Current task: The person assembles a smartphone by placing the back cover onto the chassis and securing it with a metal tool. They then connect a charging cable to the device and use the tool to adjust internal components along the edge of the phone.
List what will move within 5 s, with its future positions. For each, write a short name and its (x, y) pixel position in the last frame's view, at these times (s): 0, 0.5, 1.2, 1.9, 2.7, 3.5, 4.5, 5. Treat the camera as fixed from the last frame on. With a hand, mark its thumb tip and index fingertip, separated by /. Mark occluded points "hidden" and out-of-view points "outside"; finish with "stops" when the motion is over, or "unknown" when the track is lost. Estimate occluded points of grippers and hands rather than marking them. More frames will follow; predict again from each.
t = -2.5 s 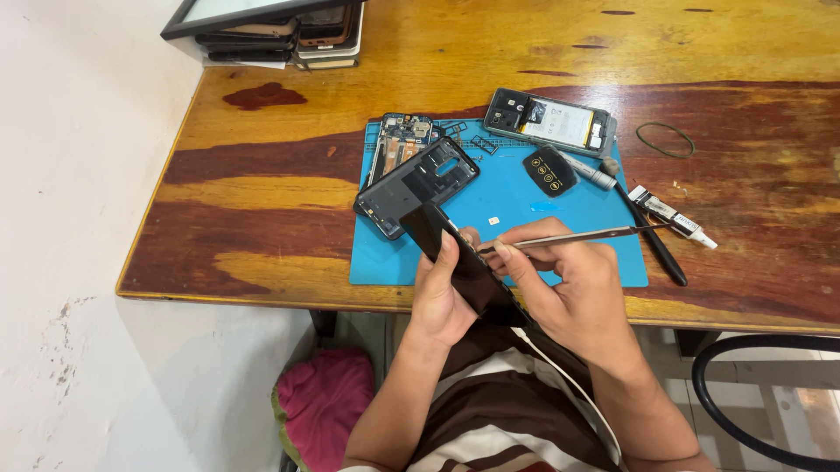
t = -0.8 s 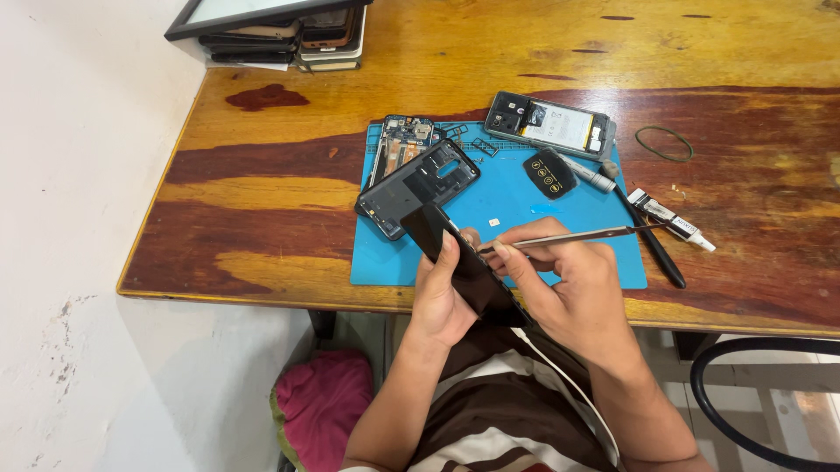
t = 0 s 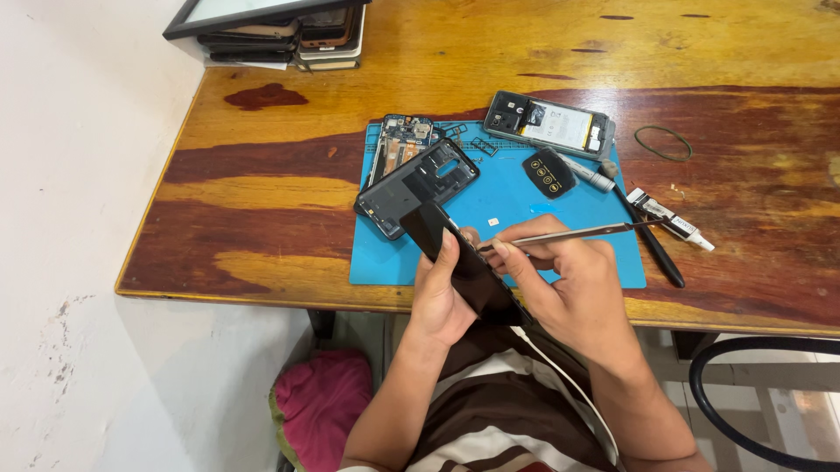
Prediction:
metal pry tool: (572, 235) (569, 230) (568, 228) (567, 227) (567, 225) (619, 200) (531, 210) (531, 210)
white charging cable: (577, 387) (579, 386) (578, 386) (578, 386) (579, 386) (582, 384) (591, 376) (592, 374)
left hand: (443, 233)/(462, 241) (443, 233)/(465, 239) (442, 233)/(466, 240) (443, 232)/(467, 240) (443, 233)/(469, 239) (438, 231)/(465, 240) (420, 221)/(458, 204) (421, 218)/(460, 203)

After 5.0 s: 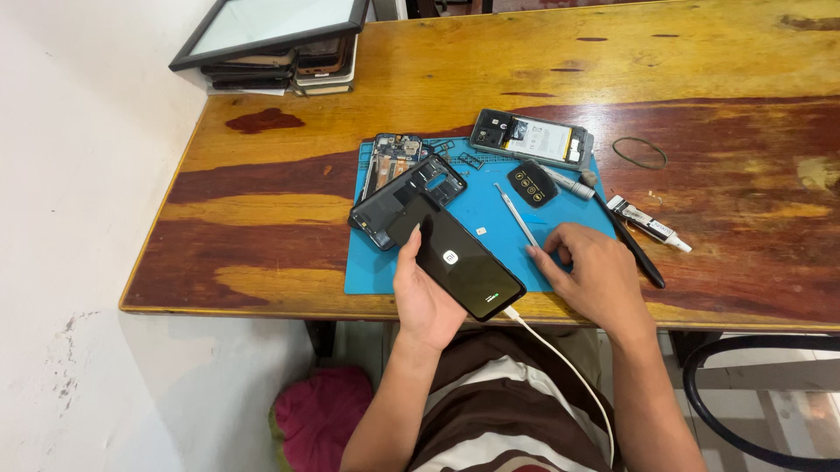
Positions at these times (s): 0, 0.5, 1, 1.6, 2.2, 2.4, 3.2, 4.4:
right hand: (529, 251)/(552, 254) (530, 251)/(552, 253) (529, 251)/(553, 253) (530, 251)/(554, 253) (530, 252)/(553, 254) (530, 251)/(553, 253) (532, 249)/(553, 237) (534, 248)/(553, 245)

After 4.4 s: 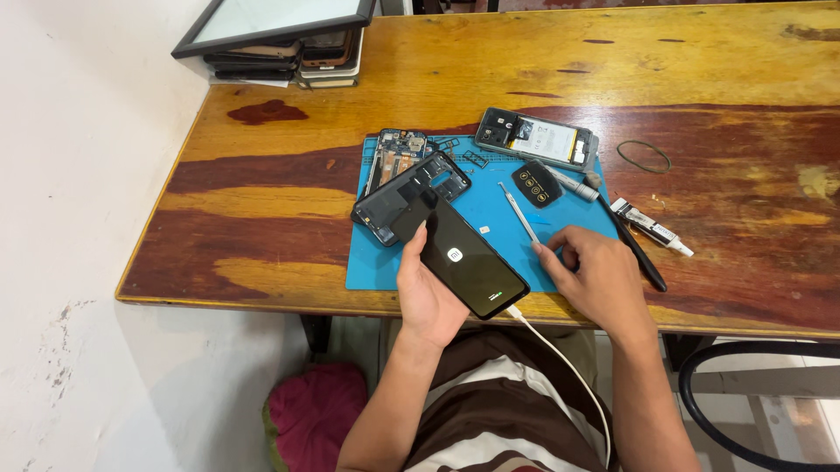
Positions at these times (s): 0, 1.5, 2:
black smartphone: (459, 257) (455, 264) (446, 273)
white charging cable: (581, 376) (576, 382) (567, 387)
left hand: (419, 227)/(457, 210) (404, 233)/(448, 227) (386, 243)/(434, 230)

